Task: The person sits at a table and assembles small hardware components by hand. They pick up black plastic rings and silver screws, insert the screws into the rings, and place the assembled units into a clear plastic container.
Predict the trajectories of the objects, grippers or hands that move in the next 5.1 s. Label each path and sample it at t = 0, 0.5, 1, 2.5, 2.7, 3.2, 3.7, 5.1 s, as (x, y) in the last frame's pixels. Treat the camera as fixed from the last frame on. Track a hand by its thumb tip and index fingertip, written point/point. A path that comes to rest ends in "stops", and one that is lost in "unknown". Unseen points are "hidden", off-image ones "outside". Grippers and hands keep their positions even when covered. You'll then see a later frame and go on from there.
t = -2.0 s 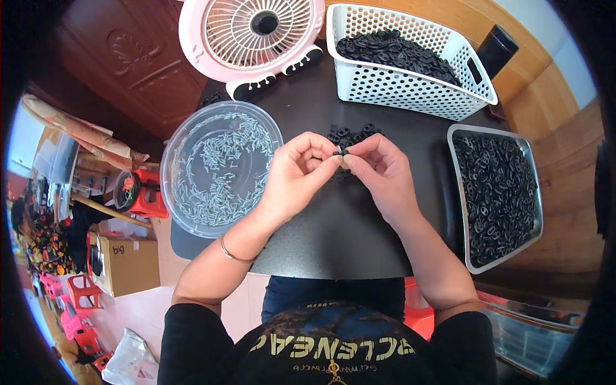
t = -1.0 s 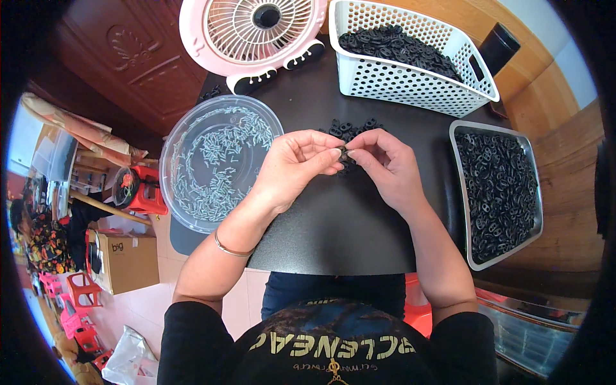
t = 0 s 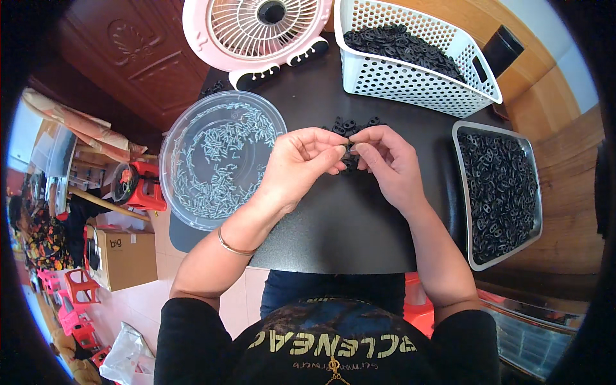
small black plastic ring: (349, 146) (349, 151) (380, 129) (357, 148) (356, 146) (377, 133) (369, 139) (354, 150)
left hand: (341, 149)/(343, 143) (343, 150)/(346, 143) (340, 163)/(343, 145) (331, 139)/(337, 134) (329, 137)/(336, 131) (326, 157)/(332, 143) (329, 162)/(333, 148) (340, 147)/(338, 138)
right hand: (360, 147)/(356, 142) (356, 150)/(355, 149) (385, 128)/(383, 122) (363, 147)/(360, 139) (362, 147)/(362, 140) (379, 132)/(378, 128) (373, 138)/(372, 133) (361, 152)/(357, 137)

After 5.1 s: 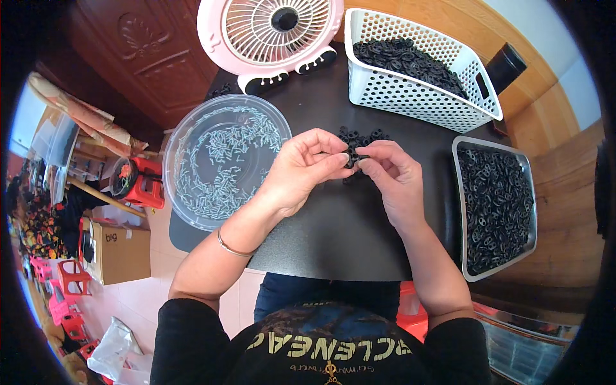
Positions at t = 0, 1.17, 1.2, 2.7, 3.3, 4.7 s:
small black plastic ring: (357, 160) (360, 157) (360, 157) (356, 162) (354, 165) (410, 53)
black plastic buckle frame: (350, 160) (354, 158) (354, 158) (354, 162) (354, 165) (410, 53)
left hand: (344, 156)/(342, 148) (348, 165)/(352, 146) (348, 165)/(352, 145) (343, 158)/(353, 147) (344, 155)/(344, 157) (278, 133)/(278, 122)
right hand: (364, 163)/(361, 148) (368, 163)/(367, 152) (368, 164)/(367, 152) (361, 171)/(364, 153) (351, 179)/(354, 153) (399, 63)/(413, 49)

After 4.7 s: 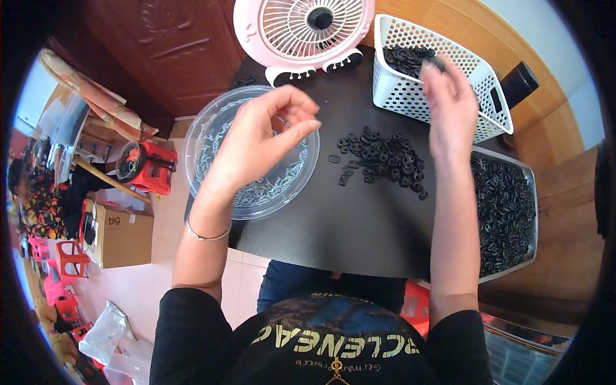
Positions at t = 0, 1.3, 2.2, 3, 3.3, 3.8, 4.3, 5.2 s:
small black plastic ring: hidden hidden (378, 149) (377, 148) (376, 148) (376, 154) (375, 150) (399, 138)
small silver screw: hidden (370, 145) (371, 147) (371, 143) (370, 146) (373, 153) (373, 149) (397, 137)
left hand: (312, 128)/(312, 117) (364, 151)/(363, 144) (365, 146)/(365, 138) (370, 146)/(367, 139) (367, 150)/(364, 153) (366, 156)/(365, 151) (364, 143)/(366, 149) (368, 169)/(378, 153)
right hand: (427, 74)/(438, 62) (356, 180)/(355, 174) (384, 156)/(382, 144) (383, 155)/(382, 146) (383, 156)/(381, 147) (383, 157)/(380, 149) (384, 157)/(385, 148) (403, 143)/(403, 132)

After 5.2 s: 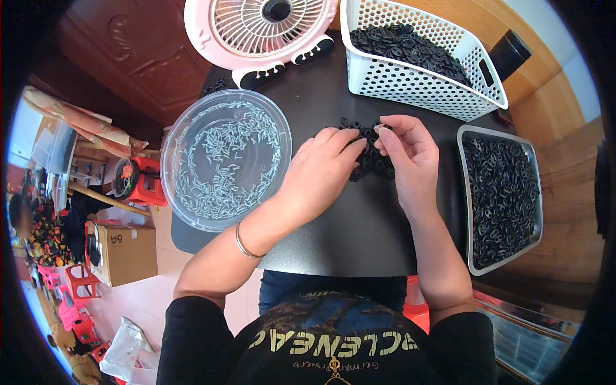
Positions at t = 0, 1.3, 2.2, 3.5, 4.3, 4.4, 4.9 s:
small black plastic ring: (379, 128) (358, 146) (348, 150) (355, 143) (354, 148) (354, 147) (354, 158)
black plastic buckle frame: hidden (348, 141) (345, 146) (352, 143) (353, 148) (353, 147) (354, 158)
left hand: (350, 164)/(358, 146) (342, 148)/(341, 131) (343, 151)/(345, 135) (344, 150)/(345, 138) (345, 153)/(347, 144) (344, 151)/(347, 143) (347, 152)/(336, 148)
right hand: (384, 133)/(384, 121) (364, 151)/(361, 139) (358, 157)/(356, 144) (362, 152)/(365, 140) (360, 156)/(364, 145) (357, 158)/(360, 143) (346, 170)/(348, 145)

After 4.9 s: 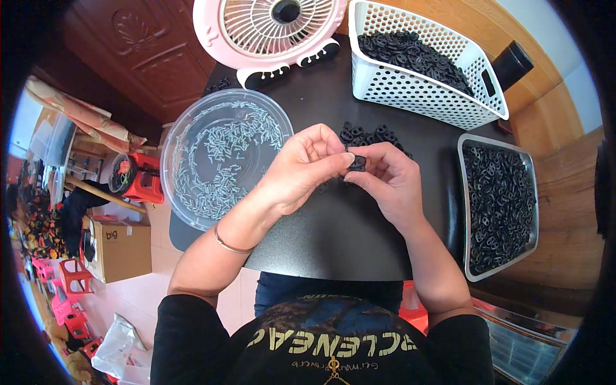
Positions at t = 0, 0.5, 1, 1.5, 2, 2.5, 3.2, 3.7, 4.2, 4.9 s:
small black plastic ring: (357, 164) (358, 161) (360, 160) (367, 153) (443, 14) hidden hidden hidden hidden hidden
black plastic buckle frame: (357, 164) (358, 161) (360, 160) (367, 153) (443, 14) hidden hidden hidden hidden hidden
small silver screw: hidden hidden hidden hidden hidden hidden hidden (340, 126) (343, 135) (345, 138)
left hand: (350, 157)/(339, 153) (349, 158)/(338, 157) (350, 156)/(339, 156) (354, 149)/(350, 143) (356, 146)/(352, 137) (271, 133)/(273, 128) (238, 156)/(235, 155) (336, 130)/(328, 126) (338, 143)/(344, 132) (336, 140)/(335, 125)
right hand: (348, 175)/(352, 151) (349, 174)/(352, 150) (349, 172)/(354, 150) (361, 162)/(365, 141) (434, 26)/(454, 9) (403, 134)/(401, 125) (404, 141)/(403, 127) (379, 156)/(375, 147) (350, 169)/(346, 165) (364, 142)/(360, 131)

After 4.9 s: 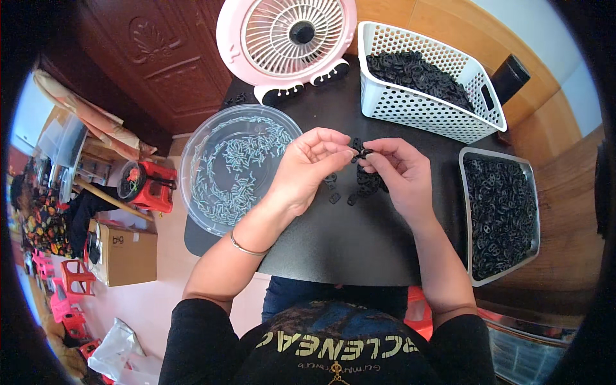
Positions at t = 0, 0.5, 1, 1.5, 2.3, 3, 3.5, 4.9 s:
small black plastic ring: (364, 153) (362, 157) (360, 159) (364, 155) (360, 158) (384, 141) (377, 147) (368, 156)
small silver screw: (354, 152) (356, 156) (356, 158) (354, 152) (358, 158) (381, 140) (377, 146) hidden
left hand: (346, 154)/(346, 140) (349, 158)/(347, 144) (352, 164)/(351, 146) (351, 153)/(351, 160) (351, 162)/(349, 159) (330, 181)/(329, 170) (335, 188)/(337, 179) (351, 159)/(351, 144)
right hand: (371, 156)/(368, 146) (367, 165)/(365, 151) (366, 166)/(364, 157) (370, 161)/(367, 152) (366, 164)/(363, 154) (390, 144)/(387, 135) (382, 150)/(383, 144) (371, 162)/(374, 152)

